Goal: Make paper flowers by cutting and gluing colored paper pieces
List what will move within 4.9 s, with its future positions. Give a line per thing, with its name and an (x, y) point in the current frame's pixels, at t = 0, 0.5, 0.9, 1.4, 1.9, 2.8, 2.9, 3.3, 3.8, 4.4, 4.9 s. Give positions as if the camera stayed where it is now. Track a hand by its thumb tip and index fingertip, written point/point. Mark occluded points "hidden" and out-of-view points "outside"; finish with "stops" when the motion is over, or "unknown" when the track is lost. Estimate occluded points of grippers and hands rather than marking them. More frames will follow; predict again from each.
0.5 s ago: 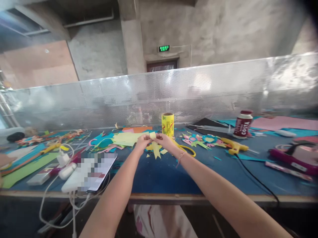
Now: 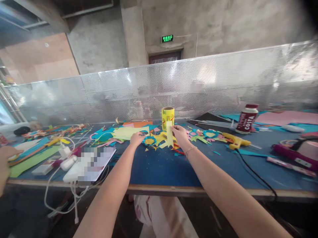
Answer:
pale yellow notched paper ribbon: (169, 134) (168, 136) (169, 134) (165, 141) (164, 142) (162, 144) stops
blue and yellow paper flower: (150, 141) (150, 141) (146, 131) (147, 128) (146, 127) (148, 128) (149, 127) (150, 128) (152, 128) stops
left hand: (146, 136)/(144, 136) (147, 139)/(145, 137) (146, 130)/(144, 128) (147, 127)/(145, 125) (146, 127)/(145, 124) (150, 127)/(147, 125) (150, 128)/(147, 125) stops
right hand: (170, 127)/(171, 129) (168, 129)/(170, 130) (169, 129)/(171, 129) (163, 135)/(163, 134) unknown

